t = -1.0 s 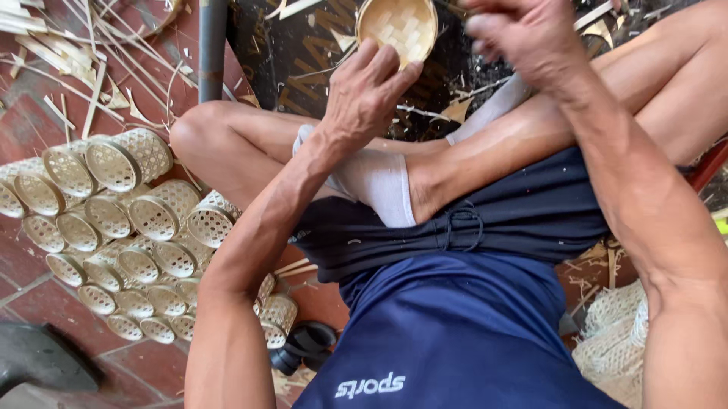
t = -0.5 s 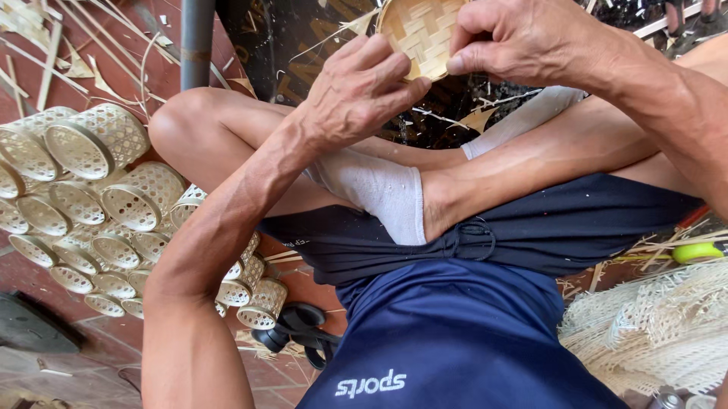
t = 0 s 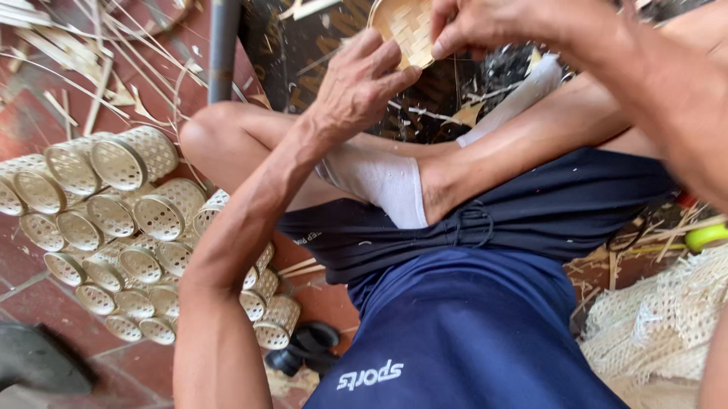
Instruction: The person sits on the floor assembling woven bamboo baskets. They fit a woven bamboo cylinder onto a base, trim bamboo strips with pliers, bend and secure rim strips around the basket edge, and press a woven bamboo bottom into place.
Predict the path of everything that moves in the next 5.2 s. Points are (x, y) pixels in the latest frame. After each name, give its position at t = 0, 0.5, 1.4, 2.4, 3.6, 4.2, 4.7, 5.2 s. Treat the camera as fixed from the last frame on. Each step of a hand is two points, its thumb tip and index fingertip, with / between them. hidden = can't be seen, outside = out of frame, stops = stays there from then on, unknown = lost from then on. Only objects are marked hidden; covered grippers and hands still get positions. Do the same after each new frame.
small woven bamboo basket: (407, 28) outside (406, 3) (403, 3) (409, 19) (418, 24) (384, 28) (410, 70)
dark metal pliers: hidden hidden (471, 15) hidden outside stops
left hand: (396, 89)/(416, 70) (393, 53)/(415, 36) (409, 52)/(425, 29) (399, 76)/(413, 45) (399, 92)/(409, 56) (397, 60)/(390, 27) (426, 61)/(412, 58) (359, 49)/(372, 25)
right hand: (428, 55)/(428, 52) outside (492, 35)/outside (442, 39)/(429, 24) (449, 57)/(439, 45) (446, 35)/(441, 33) (422, 36)/(429, 21) (451, 25)/(441, 18)

